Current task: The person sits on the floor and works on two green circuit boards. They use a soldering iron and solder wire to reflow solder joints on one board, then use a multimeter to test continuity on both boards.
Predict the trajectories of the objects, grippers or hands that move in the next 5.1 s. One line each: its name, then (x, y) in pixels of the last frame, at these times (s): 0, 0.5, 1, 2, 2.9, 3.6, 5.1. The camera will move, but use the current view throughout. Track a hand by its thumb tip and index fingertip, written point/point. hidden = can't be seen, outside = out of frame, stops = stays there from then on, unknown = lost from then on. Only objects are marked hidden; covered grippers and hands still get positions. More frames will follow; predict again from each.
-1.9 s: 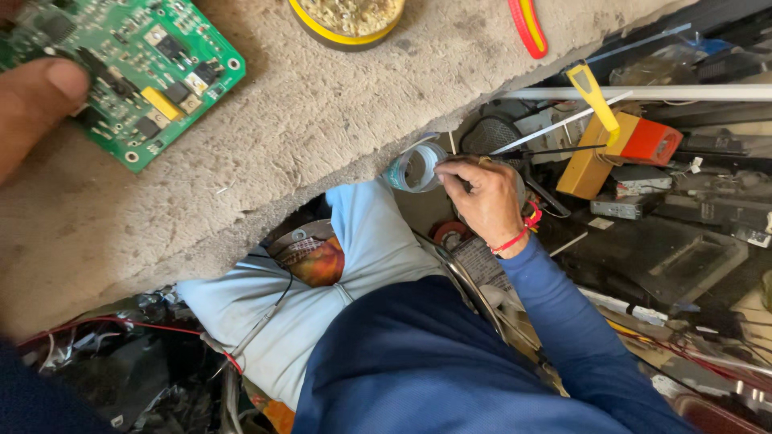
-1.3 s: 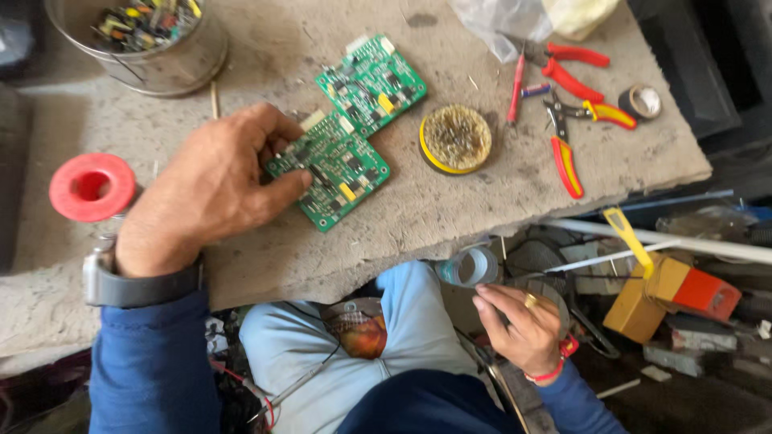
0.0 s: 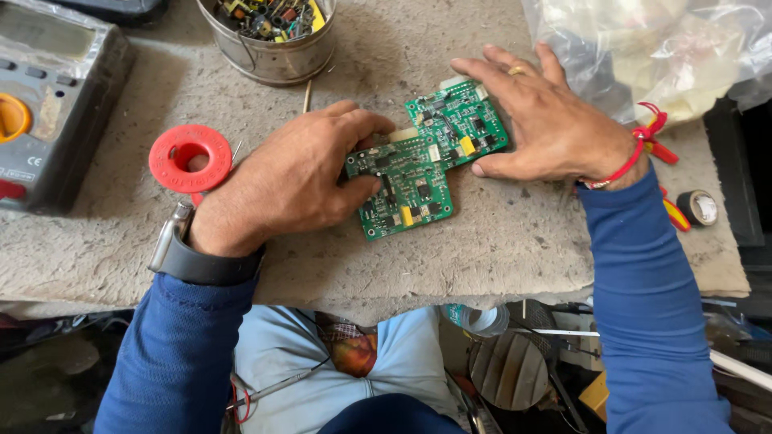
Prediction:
green circuit board: (399, 184) (408, 181) (411, 179) (409, 184) (389, 225) stops
green circuit board: (458, 123) (472, 121) (492, 138) (492, 143) (485, 146) stops
red spool of solder wire: (194, 166) (194, 166) (194, 166) (194, 166) (194, 166) (212, 212) (357, 428)
yellow soldering iron: hidden hidden hidden hidden hidden (640, 312) (519, 378)
left hand: (370, 186)/(390, 127) (379, 181)/(402, 113) (365, 181)/(412, 125) (364, 177)/(410, 119) (338, 280)/(299, 237) (269, 220)/(199, 160) (431, 413)/(415, 385)
right hand: (480, 175)/(463, 63) (485, 171)/(483, 64) (498, 189)/(498, 86) (498, 196)/(499, 101) (756, 236)/(753, 212) (650, 295)/(624, 292) (479, 385)/(519, 372)

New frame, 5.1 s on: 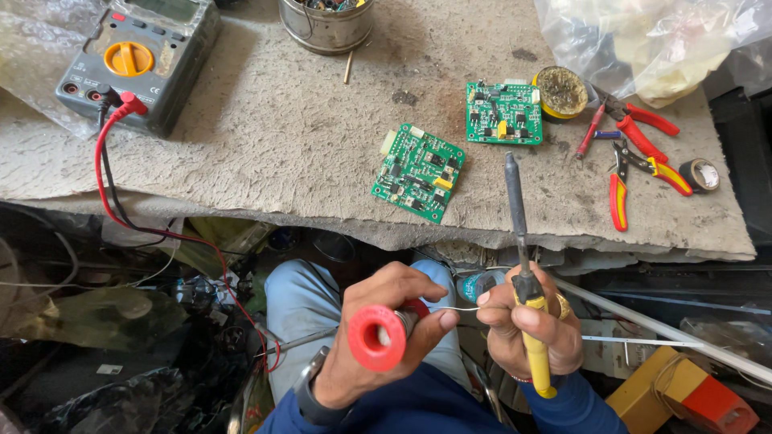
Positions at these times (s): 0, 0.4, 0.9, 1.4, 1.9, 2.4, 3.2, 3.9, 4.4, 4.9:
red spool of solder wire: (388, 330) (380, 316) (408, 280) (414, 282) (418, 280) (424, 277) (321, 259) (317, 249) (319, 247) (326, 247)
yellow soldering iron: (531, 307) (626, 265) (613, 216) (595, 216) (596, 219) (596, 219) (586, 207) stops
left hand: (452, 324)/(438, 297) (418, 257)/(411, 247) (409, 260)/(413, 210) (404, 236)/(410, 209) (408, 235)/(411, 215) (406, 245)/(415, 213) (346, 194)/(338, 175) (336, 182)/(329, 169) (333, 185)/(325, 173) (338, 189)/(327, 177)
right hand: (495, 314)/(530, 296) (618, 298)/(626, 242) (615, 208)/(591, 228) (578, 205)/(569, 218) (578, 206)/(571, 218) (572, 203)/(567, 219) (555, 191)/(561, 207) (551, 191)/(554, 206) (548, 191)/(553, 208) (551, 186)/(562, 207)

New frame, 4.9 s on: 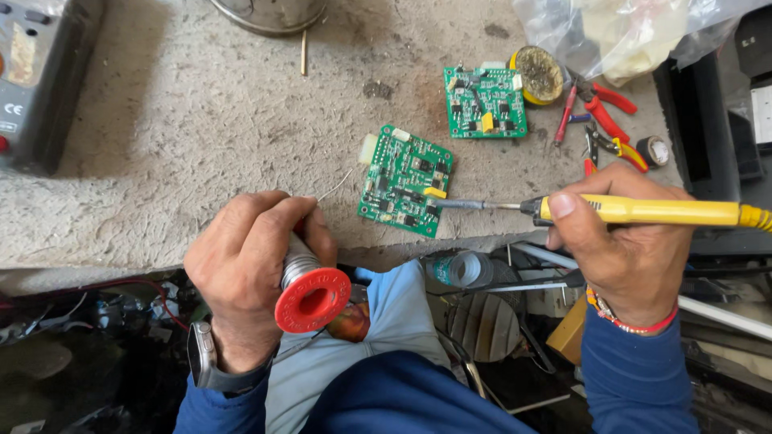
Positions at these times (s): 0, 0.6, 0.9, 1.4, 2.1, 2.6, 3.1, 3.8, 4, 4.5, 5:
yellow soldering iron: (597, 210) (597, 210) (607, 218) (599, 223) (589, 267) (593, 265) (592, 265) (592, 262) (592, 262) (593, 262) (612, 260)
right hand: (557, 194)/(562, 210) (559, 198)/(561, 210) (583, 199)/(578, 207) (556, 209)/(563, 208) (533, 261)/(547, 230) (538, 261)/(550, 232) (537, 262)/(550, 231) (538, 260)/(548, 228) (537, 261)/(548, 228) (539, 262)/(548, 226) (559, 255)/(572, 217)

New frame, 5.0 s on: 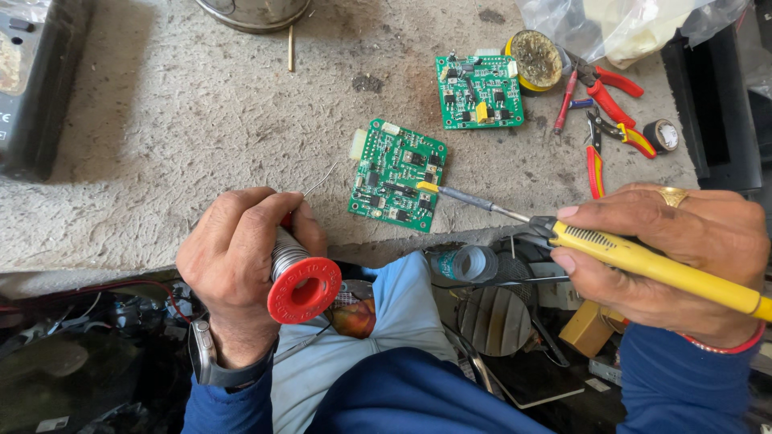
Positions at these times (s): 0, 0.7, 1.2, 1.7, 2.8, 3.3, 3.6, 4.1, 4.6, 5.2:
red spool of solder wire: (296, 268) (285, 296) (374, 312) (388, 301) (400, 297) (407, 287) (414, 282) (176, 256) (185, 214) (192, 207)
yellow soldering iron: (608, 251) (619, 255) (596, 243) (581, 223) (563, 218) (558, 224) (557, 226) (560, 232) (557, 234) (558, 239)
left hand: (298, 204)/(290, 198) (306, 222)/(301, 217) (383, 256)/(369, 258) (391, 250)/(375, 253) (393, 249)/(377, 257) (394, 243)/(381, 253) (396, 235)/(383, 242) (230, 189)/(204, 198) (217, 173)/(178, 180) (203, 183)/(178, 176)
right hand: (554, 246)/(565, 207) (577, 249)/(602, 208) (558, 236)/(574, 207) (523, 216)/(540, 199) (503, 218)/(524, 195) (503, 220)/(522, 199) (501, 223)/(522, 201) (500, 229)/(523, 209) (504, 235)/(523, 209) (500, 248)/(518, 226)

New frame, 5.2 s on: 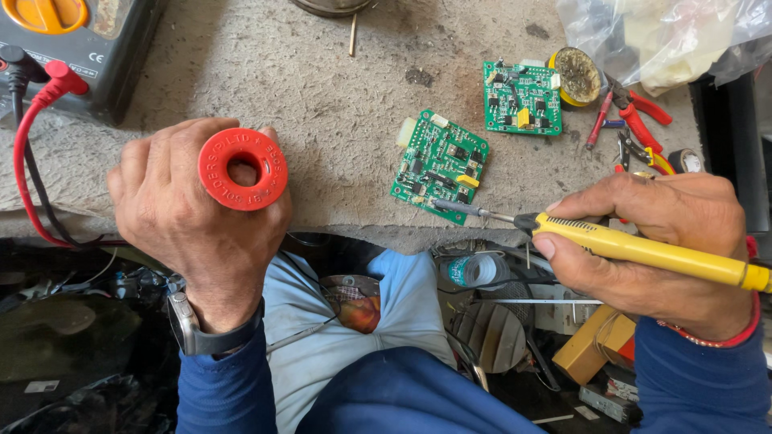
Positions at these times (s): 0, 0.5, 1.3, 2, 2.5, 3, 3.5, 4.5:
yellow soldering iron: (601, 240) (603, 240) (602, 235) (605, 225) (602, 224) (598, 185) (597, 186) (608, 177)
left hand: (256, 151)/(236, 140) (249, 158)/(236, 140) (247, 159)/(235, 139) (243, 162)/(235, 139) (245, 162)/(234, 140) (245, 166)/(235, 141) (247, 167)/(235, 142) (247, 158)/(236, 140)
right hand: (540, 245)/(560, 225) (543, 243)/(564, 220) (544, 232)/(567, 210) (551, 221)/(572, 197) (548, 218)/(568, 196) (540, 192)/(553, 176) (536, 196)/(557, 193) (562, 179)/(575, 165)

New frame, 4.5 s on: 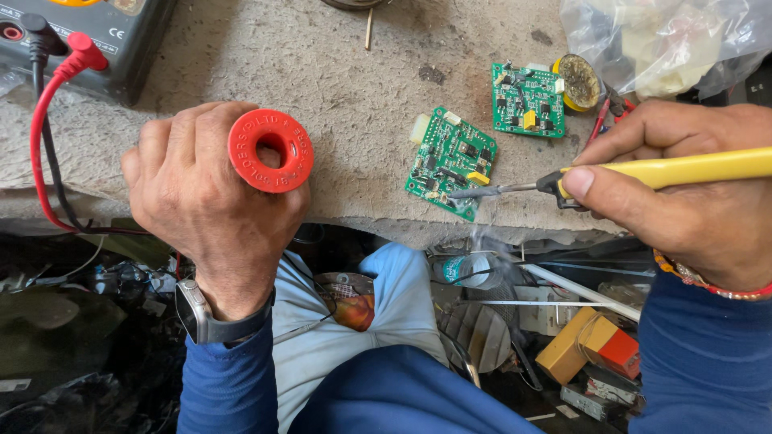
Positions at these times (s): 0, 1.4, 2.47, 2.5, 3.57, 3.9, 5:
red spool of solder wire: (269, 154) (228, 155) (219, 157) (220, 158) (463, 348) (489, 354) (266, 127)
yellow soldering iron: (615, 177) (643, 229) (583, 204) (582, 205) (566, 293) (558, 301) (684, 341)
left hand: (261, 146)/(253, 126) (262, 171)/(162, 118) (253, 162)/(216, 151) (253, 162)/(217, 153) (466, 337)/(464, 307) (484, 341)/(487, 310) (454, 239)/(390, 185)
right hand: (571, 177)/(583, 165) (654, 239)/(664, 207) (570, 202)/(593, 183) (565, 197)/(591, 183) (529, 320)/(582, 280) (502, 303)/(571, 286) (711, 359)/(669, 341)

